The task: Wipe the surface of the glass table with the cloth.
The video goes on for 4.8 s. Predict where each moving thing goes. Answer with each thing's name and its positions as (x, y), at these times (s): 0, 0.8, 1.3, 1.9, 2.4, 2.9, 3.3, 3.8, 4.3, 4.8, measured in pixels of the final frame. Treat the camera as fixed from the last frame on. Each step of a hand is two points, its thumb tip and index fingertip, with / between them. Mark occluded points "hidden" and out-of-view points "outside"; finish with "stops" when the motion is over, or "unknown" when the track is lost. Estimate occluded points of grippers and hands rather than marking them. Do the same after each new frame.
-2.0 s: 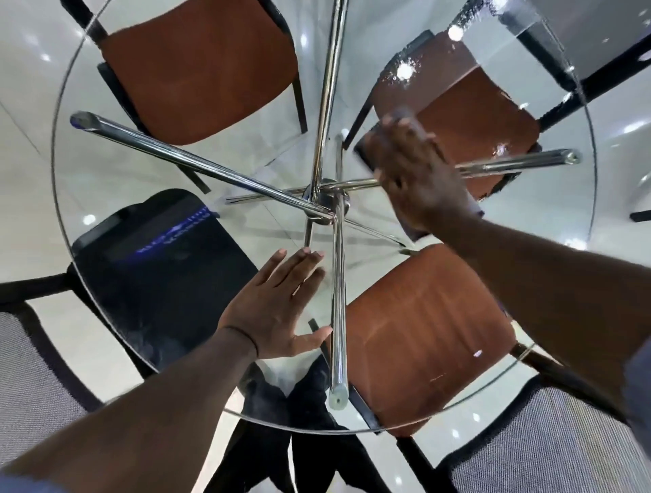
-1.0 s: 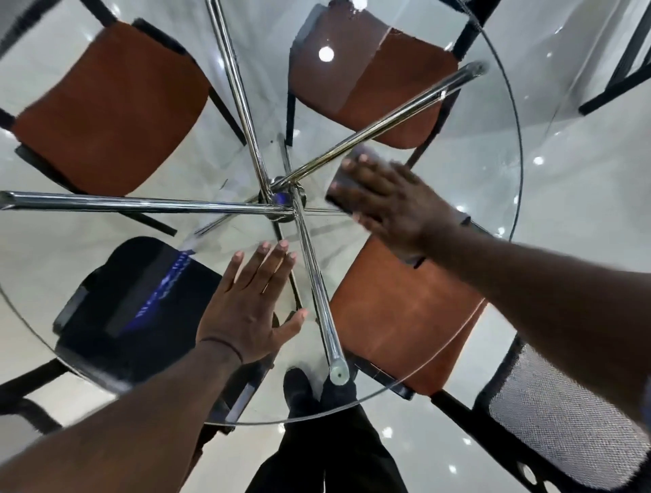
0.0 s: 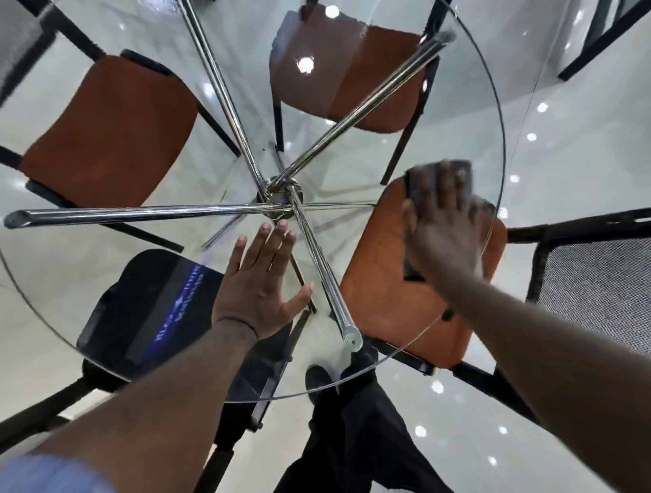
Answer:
dark grey folded cloth: (440, 221) (449, 282) (584, 398) hidden hidden outside outside outside outside outside
left hand: (302, 284)/(285, 231) (306, 284)/(288, 232) (422, 295)/(393, 206) unknown
right hand: (396, 209)/(406, 169) (421, 262)/(436, 230) (560, 368)/(617, 285) unknown

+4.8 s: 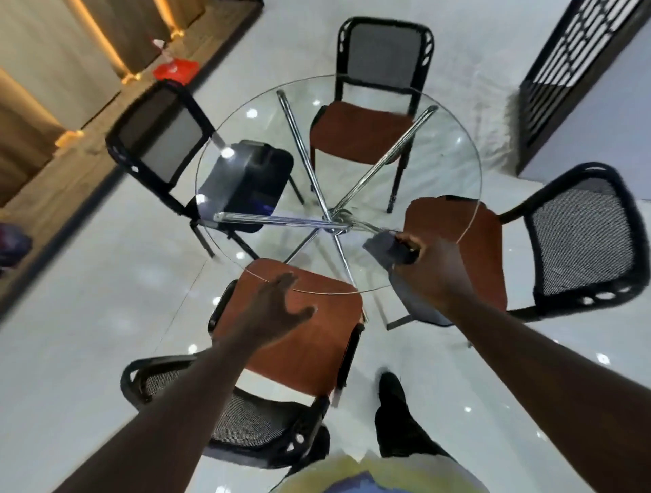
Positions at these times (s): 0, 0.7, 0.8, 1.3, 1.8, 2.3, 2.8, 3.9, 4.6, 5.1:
dark grey folded cloth: (409, 282) (366, 255) (365, 255) (387, 265) (394, 263) (382, 251) (395, 204) (379, 215) (378, 186) (414, 192)
left hand: (319, 308)/(299, 275) (328, 329)/(305, 282) (327, 327)/(305, 283) (310, 320)/(303, 282) (309, 319)/(303, 282) (310, 303)/(308, 286) (349, 248)/(328, 229) stops
right hand: (393, 246)/(393, 244) (347, 272)/(327, 254) (345, 277)/(325, 256) (370, 284)/(347, 270) (383, 285)/(359, 276) (355, 251)/(343, 233) (375, 195)/(371, 183) (367, 227)/(348, 219) (366, 179)/(359, 166) (393, 186)/(388, 169)

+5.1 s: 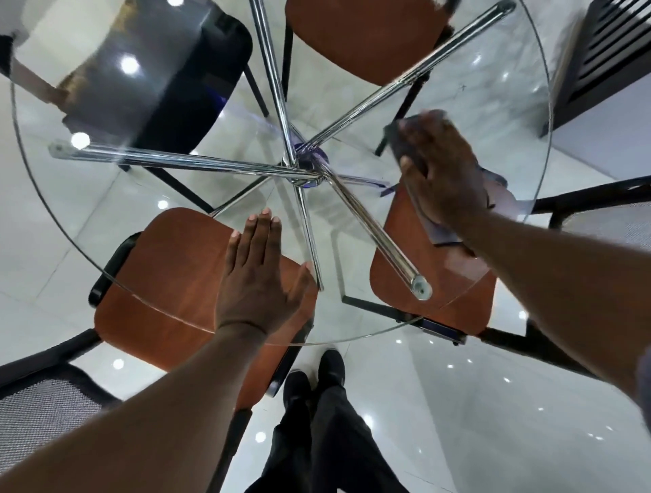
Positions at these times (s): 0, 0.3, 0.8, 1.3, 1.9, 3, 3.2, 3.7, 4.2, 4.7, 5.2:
dark grey folded cloth: (437, 178) (426, 237) (441, 245) (458, 231) (476, 189) (485, 144) (470, 149) (487, 165) (501, 191) (500, 224) (512, 229)
left hand: (299, 263)/(265, 219) (302, 263)/(268, 219) (301, 263)/(267, 219) (302, 263)/(268, 218) (323, 239)/(287, 203) (375, 186)/(340, 140) (374, 187)/(340, 141) (377, 185)/(342, 141) (379, 185)/(344, 139) stops
right hand: (405, 157)/(404, 119) (395, 219)/(397, 181) (408, 219)/(424, 179) (419, 206)/(439, 168) (446, 169)/(453, 132) (448, 127)/(453, 86) (442, 164)/(418, 143) (459, 161)/(446, 127) (466, 175)/(466, 138) (484, 186)/(508, 154) (500, 192)/(527, 165)

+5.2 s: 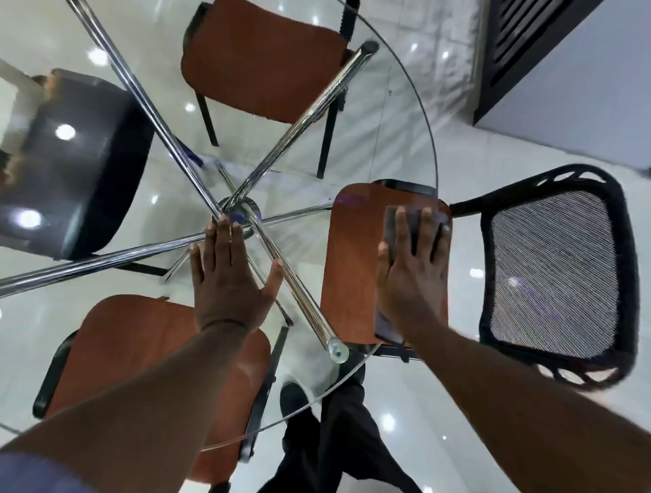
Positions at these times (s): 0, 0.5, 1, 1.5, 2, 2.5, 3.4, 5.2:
dark grey folded cloth: (409, 274) (421, 212) (346, 346) outside hidden outside outside outside
left hand: (275, 261)/(227, 224) (275, 260)/(229, 224) (278, 275)/(235, 231) outside outside outside outside (486, 82)/(444, 139)
right hand: (390, 241)/(410, 208) (395, 201)/(403, 164) (329, 369)/(299, 348) outside unknown

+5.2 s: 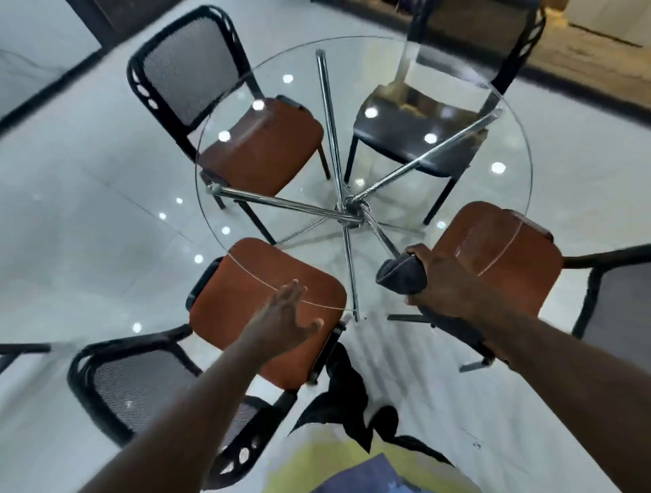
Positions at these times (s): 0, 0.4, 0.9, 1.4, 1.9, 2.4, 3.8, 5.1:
dark grey folded cloth: (432, 300) (384, 266) (387, 260) (426, 266) (388, 274) (376, 280) (392, 233) (394, 199)
left hand: (325, 318)/(300, 281) (330, 322)/(308, 281) (321, 324)/(306, 284) (319, 328)/(306, 285) (302, 328)/(308, 284) (304, 321)/(308, 283) (330, 247)/(305, 233) (334, 244)/(303, 234)
right hand: (403, 305)/(403, 252) (377, 281)/(355, 237) (363, 277)/(346, 256) (412, 286)/(386, 271) (380, 296)/(354, 284) (362, 302)/(337, 289) (371, 246)/(356, 222) (374, 202)/(358, 182)

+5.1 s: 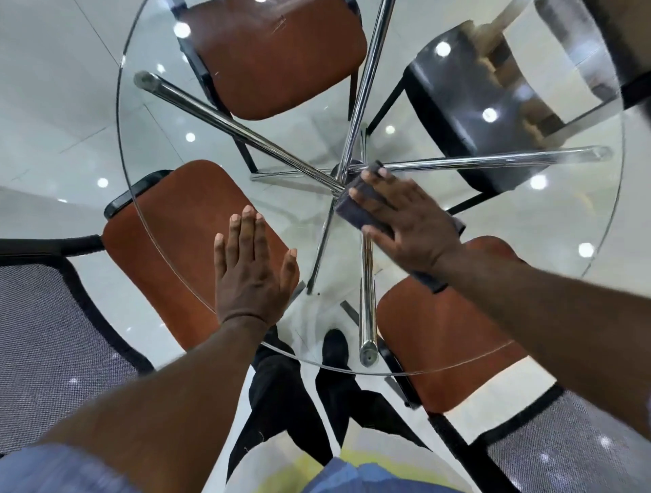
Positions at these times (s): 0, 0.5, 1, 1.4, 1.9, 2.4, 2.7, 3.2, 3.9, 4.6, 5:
dark grey folded cloth: (397, 224) (387, 276) (363, 229) (427, 173) (400, 235) (400, 244) (397, 151) (395, 239) (441, 224) (454, 241) (359, 185)
left hand: (285, 251)/(249, 217) (279, 250)/(249, 216) stops
right hand: (368, 214)/(360, 174) (359, 272)/(340, 244) (338, 231)/(325, 197) (389, 153)/(396, 113) (368, 225)/(368, 182) (367, 233)/(368, 189) (367, 126)/(380, 86) (367, 227)/(354, 186) (409, 207)/(416, 160) (423, 206)/(438, 163) (328, 190)/(328, 147)

